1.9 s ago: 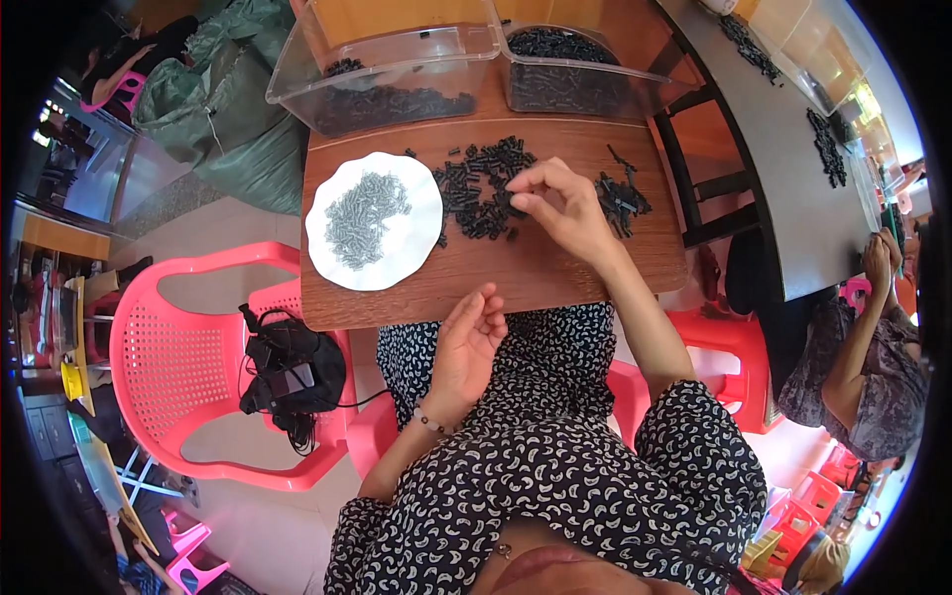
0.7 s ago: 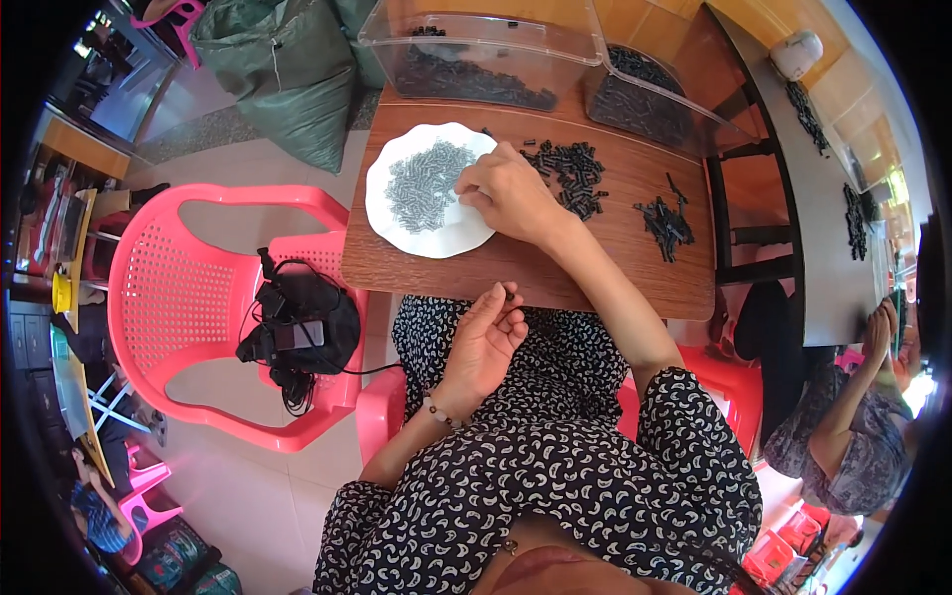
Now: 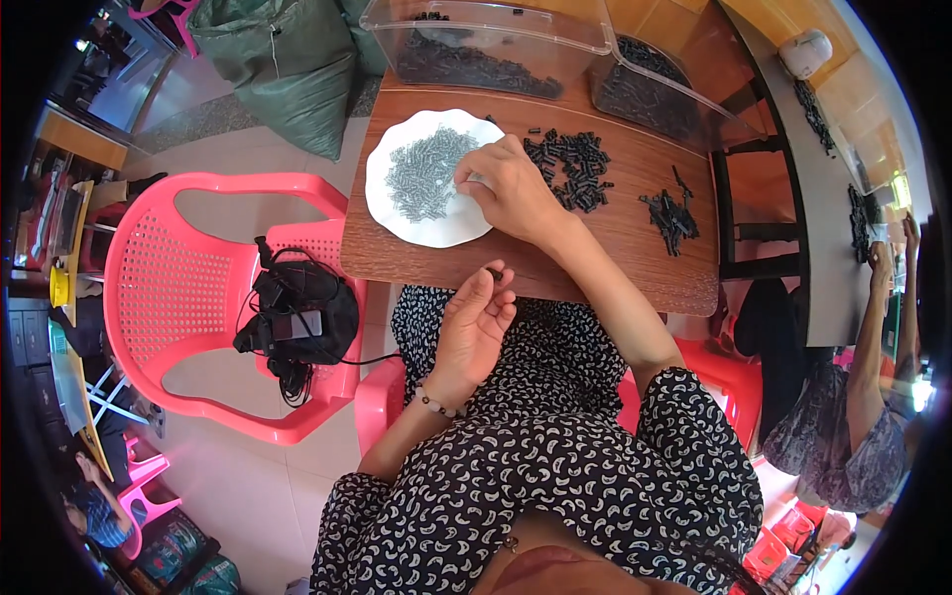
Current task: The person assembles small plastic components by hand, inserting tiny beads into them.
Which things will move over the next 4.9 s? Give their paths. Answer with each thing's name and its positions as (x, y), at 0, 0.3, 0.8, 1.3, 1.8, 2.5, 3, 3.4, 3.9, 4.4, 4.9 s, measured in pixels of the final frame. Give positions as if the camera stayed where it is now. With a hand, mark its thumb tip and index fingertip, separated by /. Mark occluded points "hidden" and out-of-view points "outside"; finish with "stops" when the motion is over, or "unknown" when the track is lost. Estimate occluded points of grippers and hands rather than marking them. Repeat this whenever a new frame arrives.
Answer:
small black plastic sleeve: (495, 274) (465, 259) (471, 245) hidden hidden (492, 239) (522, 260) (530, 274) (549, 291) (544, 296) (529, 292)
tiny metal spring: hidden (461, 191) (491, 202) (468, 198) (454, 187) (519, 232) hidden hidden hidden hidden hidden
left hand: (480, 276)/(495, 266) (451, 262)/(468, 247) (460, 242)/(468, 220) (463, 209)/(462, 202) (450, 199)/(451, 195) (479, 235)/(496, 225) (510, 257)/(522, 249) (517, 270)/(531, 262) (538, 289)/(558, 282) (532, 294)/(547, 290) (518, 289)/(534, 288)
right hand: (473, 184)/(468, 179) (471, 197)/(470, 189) (500, 203)/(494, 196) (477, 202)/(474, 194) (467, 187)/(465, 173) (531, 237)/(536, 229) (545, 269)/(547, 258) (542, 285)/(549, 269) (558, 302)/(567, 291) (565, 303)/(571, 290) (622, 218)/(623, 210)

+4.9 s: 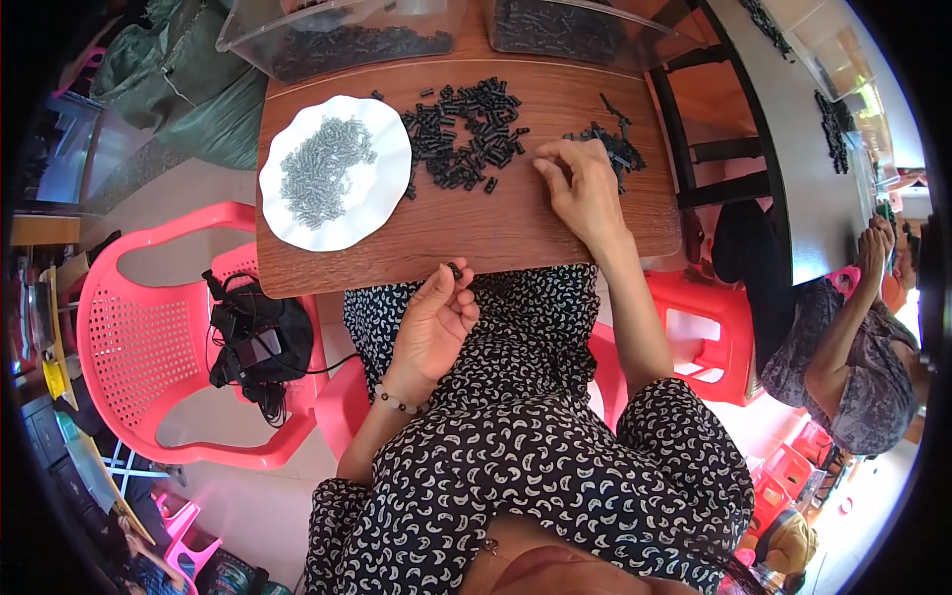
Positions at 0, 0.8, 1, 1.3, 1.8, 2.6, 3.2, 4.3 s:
small black plastic sleeve: (454, 271) (456, 272) (457, 269) (463, 262) (469, 267) (475, 273) (475, 281) (484, 289)
thin black plastic pin: hidden hidden (520, 176) (496, 262) (489, 271) (489, 284) (488, 292) (493, 300)
left hand: (440, 271)/(460, 264) (442, 270)/(462, 265) (442, 268)/(462, 262) (445, 264)/(467, 254) (451, 269)/(474, 257) (458, 275)/(479, 264) (462, 288)/(478, 278) (465, 290)/(483, 282)
right hand: (546, 164)/(546, 155) (537, 136)/(527, 124) (531, 178)/(526, 167) (503, 271)/(501, 251) (497, 285)/(496, 265) (497, 299)/(500, 289) (494, 305)/(497, 295) (498, 312)/(506, 306)

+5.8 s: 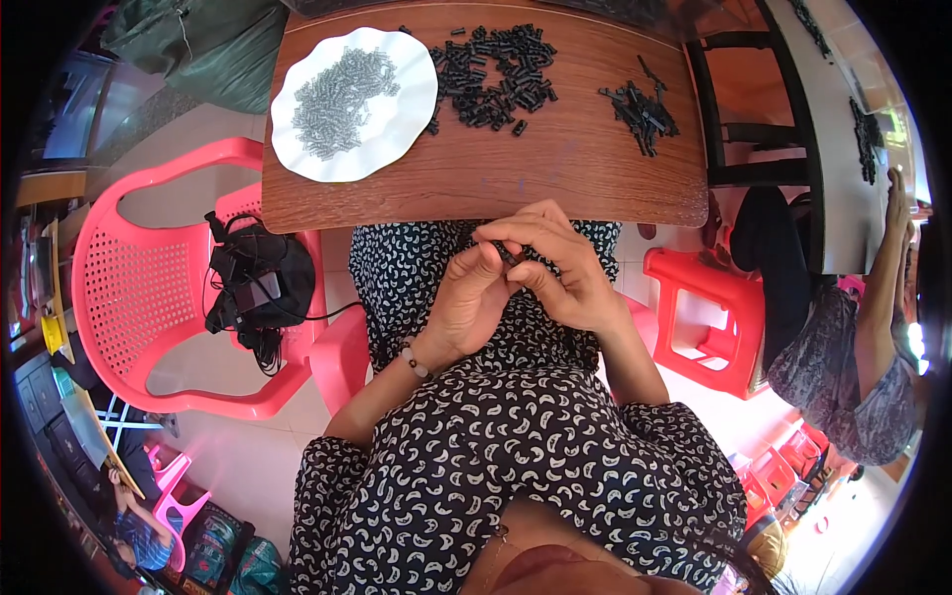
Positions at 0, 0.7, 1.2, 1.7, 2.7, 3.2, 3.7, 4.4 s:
small black plastic sleeve: (503, 253) (512, 263) (502, 235) (507, 235) (508, 242) (512, 241) (507, 229) (521, 215)
left hand: (484, 251)/(510, 253) (491, 261)/(519, 258) (485, 240)/(515, 220) (485, 233)/(518, 212) (496, 233)/(504, 246) (501, 229)/(506, 246) (493, 216)/(498, 243) (502, 197)/(521, 231)
right hand: (506, 278)/(493, 231) (505, 279)/(498, 242) (518, 270)/(522, 205) (519, 254)/(532, 233) (524, 247)/(529, 234) (529, 240)/(531, 234) (525, 228)/(531, 226) (518, 238)/(516, 198)

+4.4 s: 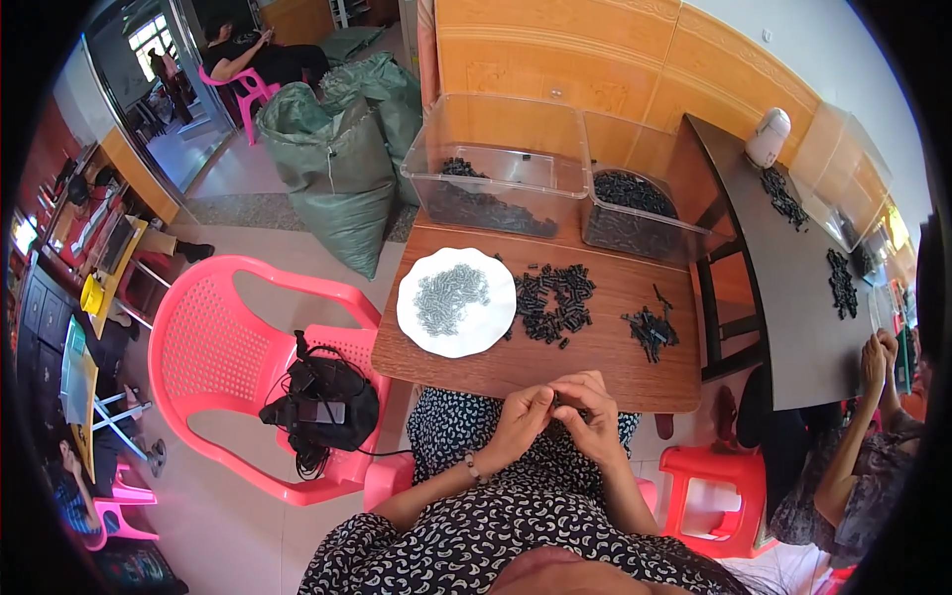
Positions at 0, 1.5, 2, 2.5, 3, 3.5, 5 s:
small black plastic sleeve: hidden hidden hidden (584, 304) (551, 373) (536, 377) (521, 394)
left hand: (545, 386)/(554, 411) (535, 370)/(551, 382) (538, 374)/(553, 388) (536, 375)/(552, 381) (544, 376)/(548, 367) (524, 376)/(536, 371) (512, 392)/(519, 384)
right hand: (552, 412)/(554, 387) (649, 194)/(652, 185) (599, 297)/(597, 289) (595, 311)/(594, 301) (563, 378)/(560, 367) (549, 378)/(543, 367) (478, 312)/(460, 298)

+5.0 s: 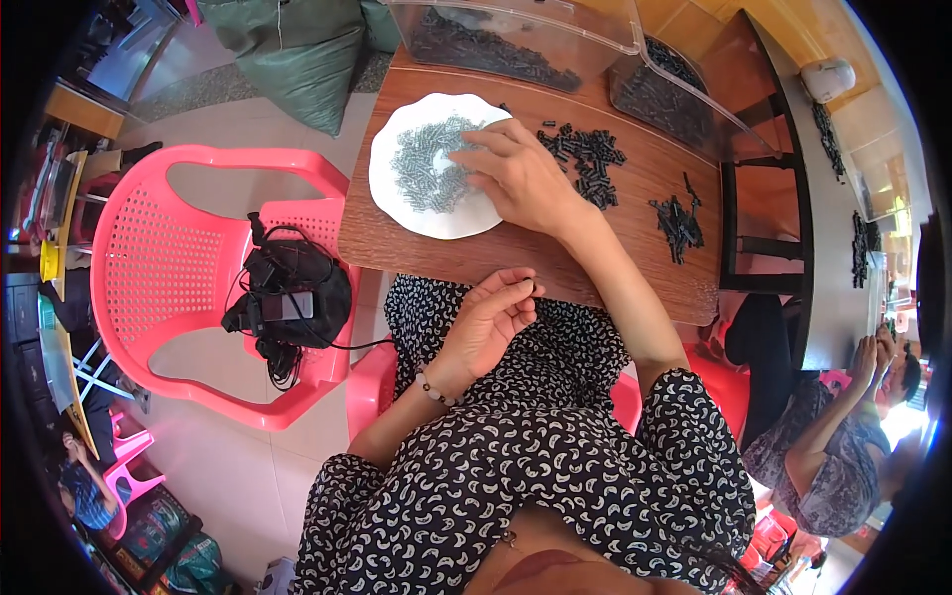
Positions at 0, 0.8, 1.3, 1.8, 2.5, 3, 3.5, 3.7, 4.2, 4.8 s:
small black plastic sleeve: (533, 287) (528, 286) (525, 285) hidden hidden hidden hidden (491, 193) (546, 250) (559, 280)
tiny metal spring: hidden hidden hidden (485, 167) (474, 170) (471, 159) (477, 162) (503, 190) hidden hidden
left hand: (523, 284)/(529, 274) (522, 290)/(528, 275) (515, 283)/(523, 273) (486, 248)/(493, 231) (473, 178)/(467, 174) (466, 160)/(466, 163) (471, 164)/(473, 163) (482, 186)/(490, 176) (535, 248)/(544, 236) (548, 275)/(561, 266)
right hand: (480, 178)/(457, 159) (497, 163)/(493, 149) (489, 175)/(486, 168) (492, 171)/(492, 170) (483, 177)/(482, 180) (489, 167)/(490, 161) (486, 173)/(493, 166) (519, 194)/(526, 187) (564, 265)/(573, 256) (573, 291)/(582, 273)

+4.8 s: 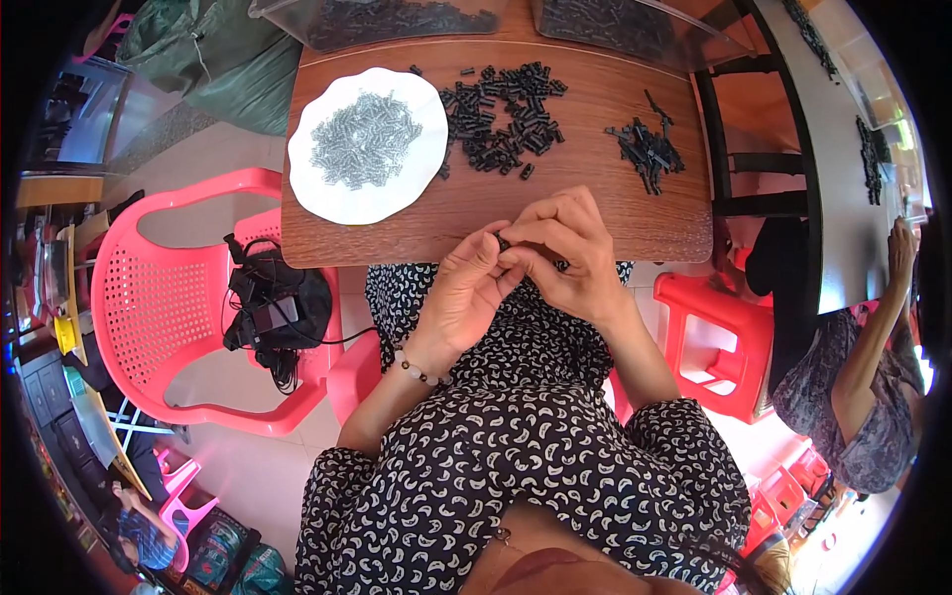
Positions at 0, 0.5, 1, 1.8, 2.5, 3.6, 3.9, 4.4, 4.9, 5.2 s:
small black plastic sleeve: (501, 241) (517, 246) (501, 244) (501, 235) (510, 239) (515, 255) (512, 259) (510, 260) (514, 264) (517, 268)
thin black plastic pin: hidden hidden hidden (555, 171) (526, 254) (527, 267) (524, 273) (520, 273) (523, 277) (525, 280)
left hand: (484, 238)/(504, 225) (504, 247)/(521, 244) (489, 240)/(508, 239) (487, 233)/(512, 225) (496, 243)/(515, 233) (507, 262)/(520, 251) (506, 270)/(524, 260) (488, 258)/(516, 248) (495, 262)/(518, 261) (503, 268)/(522, 270)
right hand: (518, 251)/(517, 230) (534, 259)/(535, 242) (578, 162)/(580, 151) (565, 180)/(568, 174) (537, 266)/(540, 254) (535, 276)/(542, 268) (530, 281)/(539, 276) (527, 282)/(536, 274) (528, 284)/(536, 279) (531, 285)/(542, 282)

